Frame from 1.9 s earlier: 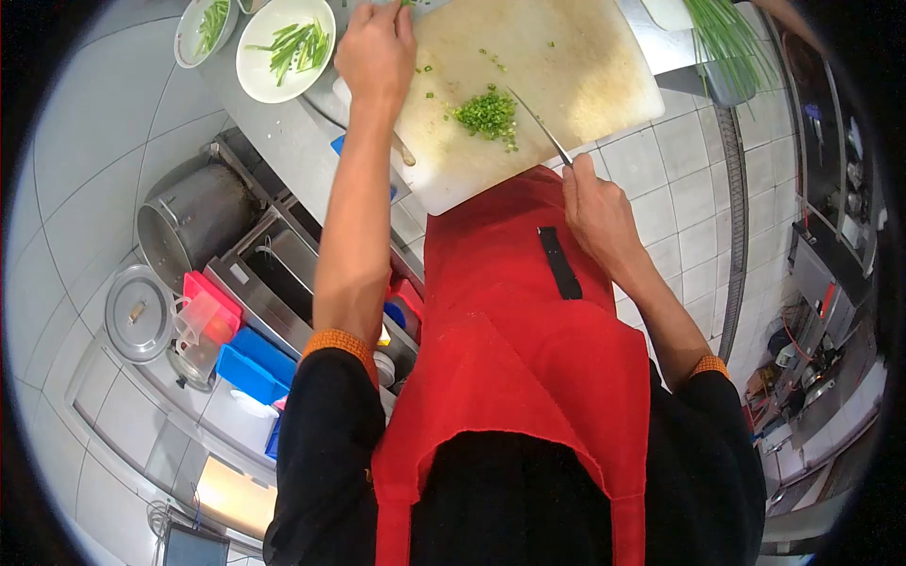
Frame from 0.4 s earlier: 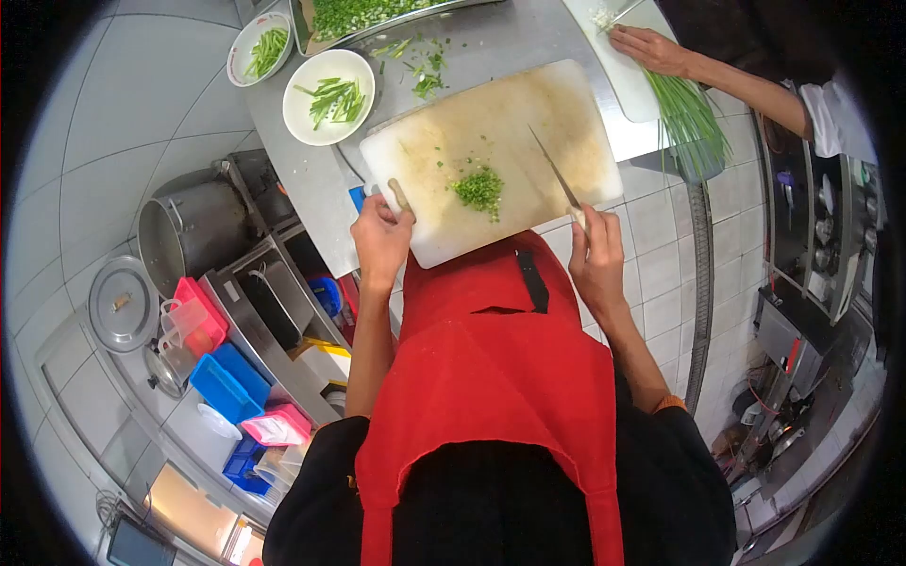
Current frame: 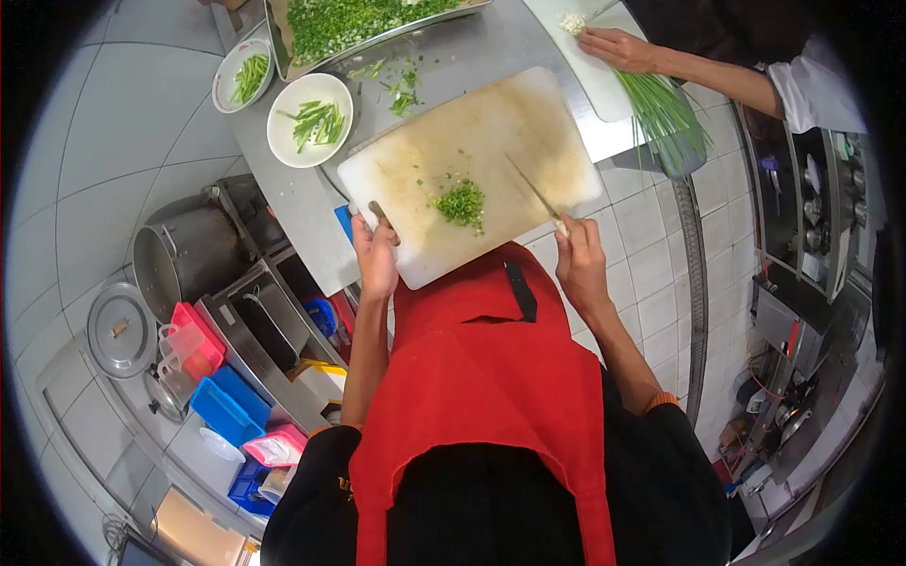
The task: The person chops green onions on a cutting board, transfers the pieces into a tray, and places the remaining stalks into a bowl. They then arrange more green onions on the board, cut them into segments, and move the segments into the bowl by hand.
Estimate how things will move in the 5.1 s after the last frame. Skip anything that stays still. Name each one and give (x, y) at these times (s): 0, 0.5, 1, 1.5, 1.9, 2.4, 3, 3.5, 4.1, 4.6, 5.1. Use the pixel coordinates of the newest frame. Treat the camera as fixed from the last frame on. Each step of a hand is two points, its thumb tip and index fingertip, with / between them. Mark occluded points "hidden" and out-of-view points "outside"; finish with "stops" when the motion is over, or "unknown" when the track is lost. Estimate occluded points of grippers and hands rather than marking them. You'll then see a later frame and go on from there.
white plastic cutting board: (471, 175) (435, 161) (204, 32) (204, 33) (201, 73) (482, 182) (447, 162) stops
white-handled knife: (544, 202) (590, 111) (268, 19) (269, 24) outside (551, 200) (532, 174) stops
small pile of chopped green onion: (460, 204) (450, 184) (221, 1) hidden hidden hidden hidden hidden hidden hidden hidden
left hand: (390, 222)/(381, 209) (348, 230)/(329, 209) (136, 65)/(133, 67) (138, 47)/(134, 50) (130, 161)/(119, 148) (411, 227)/(399, 201) (339, 256)/(327, 241) (305, 316)/(301, 307) (341, 361)/(342, 356) unknown
right hand: (562, 231)/(563, 213) (608, 172)/(613, 141) (296, 42)/(302, 25) (282, 48)/(282, 25) (456, 27)/outside (591, 214)/(575, 196) (389, 1)/outside (322, 52)/(319, 32) outside outside (445, 5)/outside

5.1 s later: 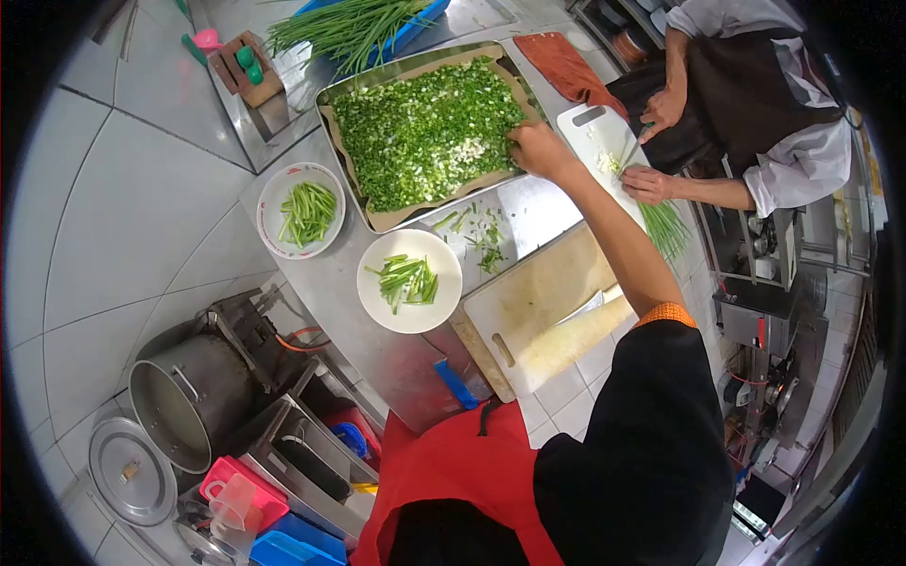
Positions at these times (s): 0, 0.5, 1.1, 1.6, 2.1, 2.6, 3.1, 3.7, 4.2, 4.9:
bunch of green onion stalk pieces: (406, 280) (406, 280) (406, 280) (406, 280) (406, 280) (406, 280) (406, 280) (378, 270) (394, 285) (390, 291)
right hand: (507, 149)/(511, 142) (437, 110)/(433, 102) (466, 142)/(459, 129) (481, 112)/(478, 101) (421, 117)/(407, 110) (467, 103)/(467, 100) (440, 247)/(410, 238) (389, 301)/(374, 282) (421, 315)/(376, 285) (403, 303)/(397, 295)

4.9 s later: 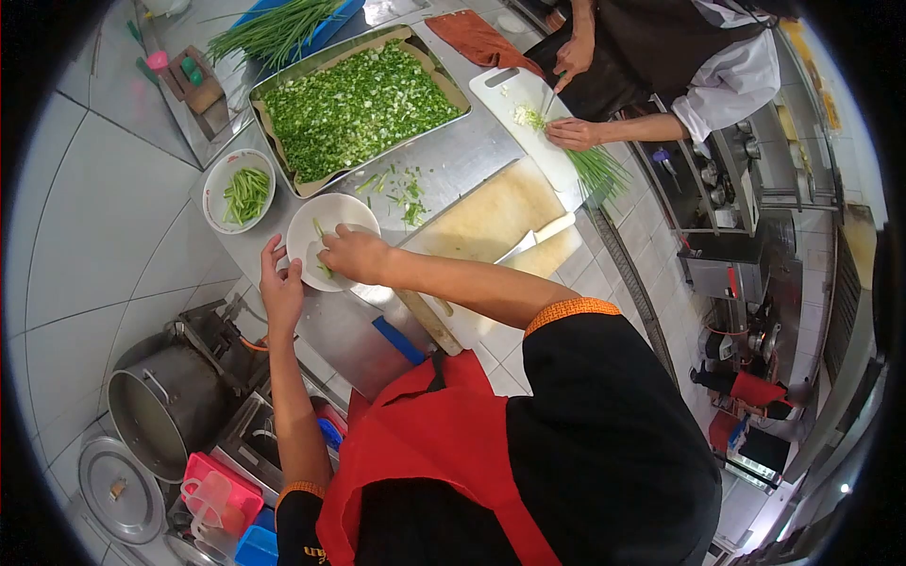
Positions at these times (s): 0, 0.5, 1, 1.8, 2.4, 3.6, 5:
bunch of green onion stalk pieces: (326, 259) (326, 261) (325, 262) (326, 253) (325, 255) (364, 234) (474, 234)
left hand: (295, 260)/(277, 235) (296, 260)/(281, 241) (295, 261)/(281, 244) (301, 268)/(291, 253) (308, 270)/(299, 252) (318, 245)/(323, 226) (473, 276)/(470, 272)
right hand: (338, 267)/(332, 261) (340, 267)/(333, 260) (341, 265)/(334, 258) (345, 259)/(332, 253) (346, 258)/(329, 246) (369, 248)/(357, 238) (500, 239)/(497, 225)

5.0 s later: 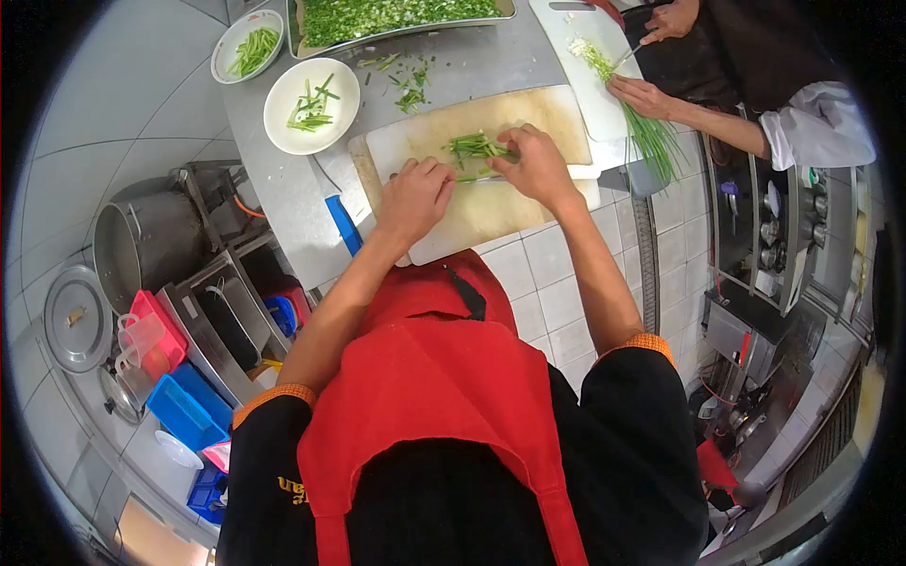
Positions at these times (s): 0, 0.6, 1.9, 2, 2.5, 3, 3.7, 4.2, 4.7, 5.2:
bunch of green onion stalk pieces: (477, 147) (475, 147) (475, 150) (475, 151) (469, 149) (472, 151) (468, 151) (463, 149) (459, 150) (457, 153)
left hand: (450, 185)/(448, 180) (469, 168)/(464, 122) (472, 177)/(475, 162) (472, 173)/(472, 156) (450, 171)/(443, 149) (458, 165)/(455, 148) (443, 152)/(445, 142) (441, 141)/(441, 135) (428, 146)/(427, 141) (401, 144)/(403, 140)
right hand: (500, 159)/(503, 143) (527, 134)/(523, 129) (512, 147)/(512, 142) (512, 138)/(512, 133) (479, 135)/(466, 124) (491, 142)/(469, 126) (485, 165)/(486, 144) (484, 131)/(485, 124) (475, 125)/(472, 123) (461, 140)/(456, 135)

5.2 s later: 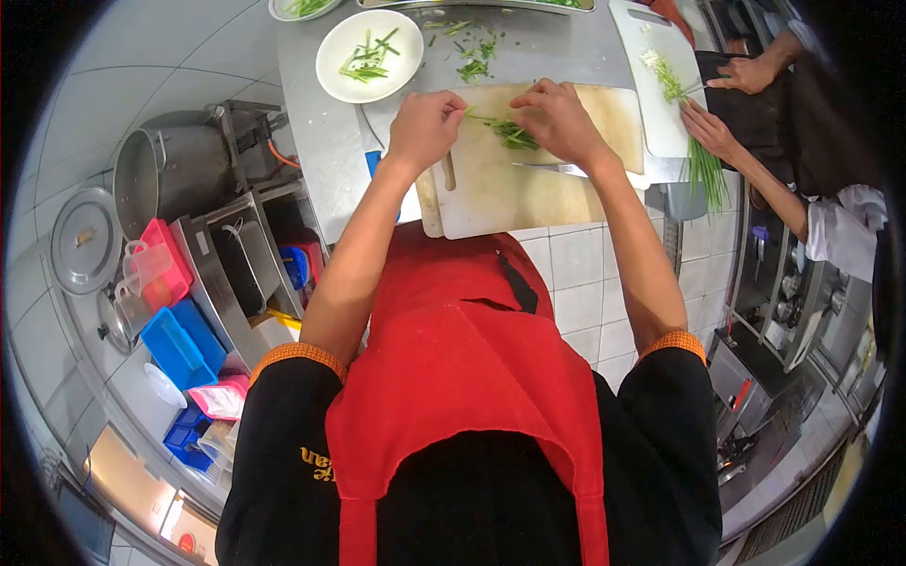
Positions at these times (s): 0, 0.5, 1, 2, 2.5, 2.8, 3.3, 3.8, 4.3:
left hand: (457, 112)/(459, 108) (446, 106)/(445, 98) (514, 146)/(509, 127) (507, 144)/(483, 105) (503, 158)/(486, 115) (511, 151)/(497, 105) (510, 147)/(508, 107) (504, 141)/(508, 120) (343, 90)/(315, 74)
right hand: (519, 121)/(514, 114) (501, 108)/(497, 103) (530, 118)/(519, 112) (522, 163)/(564, 130) (526, 156)/(564, 123) (522, 150)/(552, 115) (524, 149)/(530, 114) (528, 142)/(518, 120) (401, 49)/(393, 47)

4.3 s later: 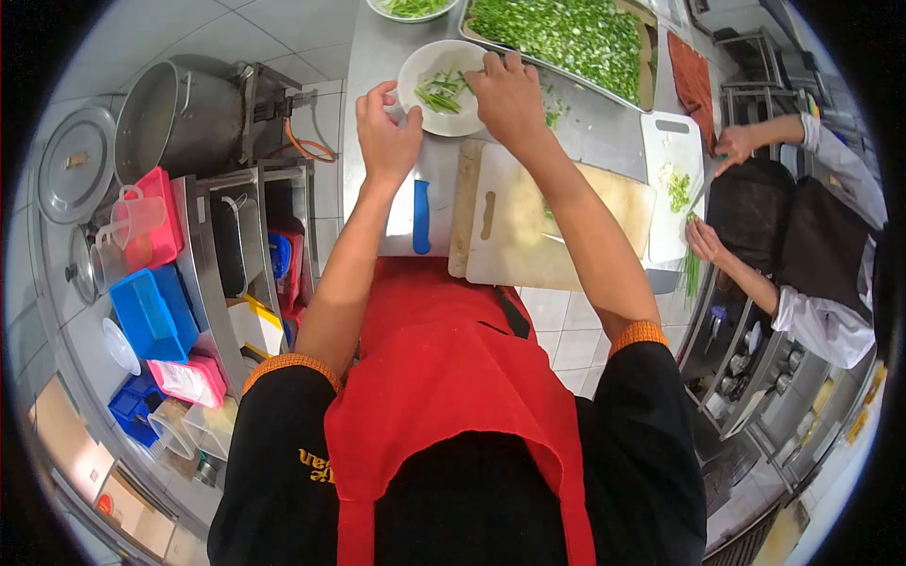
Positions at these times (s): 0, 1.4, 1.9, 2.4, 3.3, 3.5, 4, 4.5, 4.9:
small handful of green onion stalk pieces: (442, 92) (447, 105) (437, 97) (458, 96) (452, 102) (447, 103) (442, 105) (478, 86) (561, 189)
left hand: (418, 112)/(396, 84) (413, 103)/(407, 82) (412, 104)/(408, 85) (413, 105)/(408, 85) (414, 105)/(410, 85) (411, 103)/(407, 82) (414, 103)/(410, 83) (382, 98)/(371, 79) (516, 180)/(519, 163)
right hand: (485, 93)/(476, 87) (468, 98)/(457, 83) (440, 101)/(440, 86) (466, 94)/(474, 92) (459, 109)/(457, 83) (446, 118)/(454, 98) (447, 112)/(445, 106) (471, 95)/(472, 95) (556, 201)/(560, 195)

